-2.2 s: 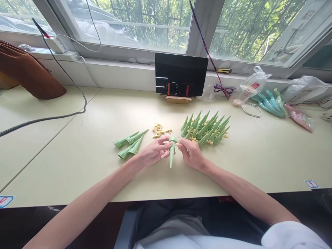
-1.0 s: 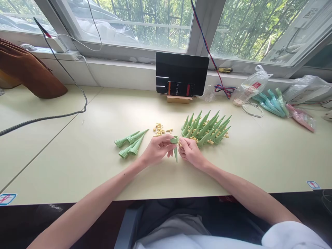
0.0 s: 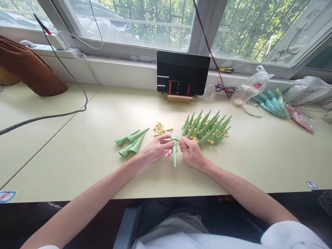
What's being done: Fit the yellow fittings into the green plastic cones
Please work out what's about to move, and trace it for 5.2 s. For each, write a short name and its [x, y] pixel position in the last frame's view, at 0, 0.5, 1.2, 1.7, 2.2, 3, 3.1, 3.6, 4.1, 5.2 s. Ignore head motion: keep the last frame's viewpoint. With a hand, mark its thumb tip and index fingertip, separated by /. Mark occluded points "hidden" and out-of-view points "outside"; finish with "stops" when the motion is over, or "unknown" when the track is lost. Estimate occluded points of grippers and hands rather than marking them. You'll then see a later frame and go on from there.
left hand: [176, 143]/[175, 141] [177, 142]/[176, 141] [177, 142]/[178, 138] [176, 139]/[179, 136] [177, 140]/[180, 136] [177, 140]/[180, 135] [177, 140]/[180, 135] [178, 140]/[180, 136] [178, 140]/[180, 135] [175, 136]/[178, 131]
right hand: [180, 141]/[183, 150] [179, 138]/[182, 149] [175, 141]/[178, 151] [172, 146]/[178, 151] [172, 146]/[178, 150] [171, 147]/[179, 150] [171, 146]/[179, 150] [171, 146]/[180, 150] [171, 146]/[181, 150] [174, 144]/[179, 143]

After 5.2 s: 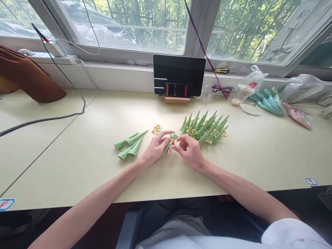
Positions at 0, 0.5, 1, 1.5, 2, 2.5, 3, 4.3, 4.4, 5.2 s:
green plastic cone: [169, 145] [168, 144] [168, 149] [164, 148] [164, 148] [164, 148] [163, 147] stops
yellow valve fitting: [173, 142] [174, 141] [172, 145] [169, 144] stops
small yellow screw pin: hidden hidden hidden hidden hidden hidden hidden [158, 128] [161, 130] [167, 138]
left hand: [174, 138]/[177, 132] [170, 138]/[173, 134] [169, 140]/[169, 140] [161, 132]/[161, 134] [156, 133]/[159, 133] [157, 134]/[159, 135] [157, 134]/[159, 135] [159, 130]/[160, 130] [161, 131]/[162, 131] [172, 145]/[175, 144]
right hand: [172, 146]/[178, 144] [176, 141]/[176, 146] [175, 144]/[174, 146] [174, 147]/[171, 142] [174, 143]/[178, 150] [174, 146]/[171, 142] [173, 148]/[170, 144] [173, 150]/[167, 140] [172, 149]/[168, 139] [173, 143]/[171, 146]

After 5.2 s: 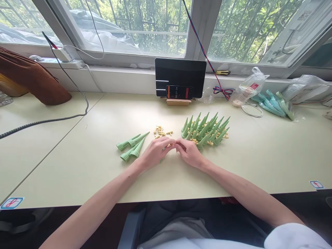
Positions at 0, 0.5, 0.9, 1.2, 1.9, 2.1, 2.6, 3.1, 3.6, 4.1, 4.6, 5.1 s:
small yellow screw pin: [169, 139] [173, 144] [173, 144] [173, 144] [173, 143] stops
left hand: [174, 146]/[176, 145] [165, 133]/[159, 143] [165, 134]/[165, 132] [168, 139]/[165, 140] [169, 138]/[166, 140] [170, 138]/[167, 140] [170, 138]/[168, 140] [172, 139]/[168, 140] [175, 146]/[170, 141] stops

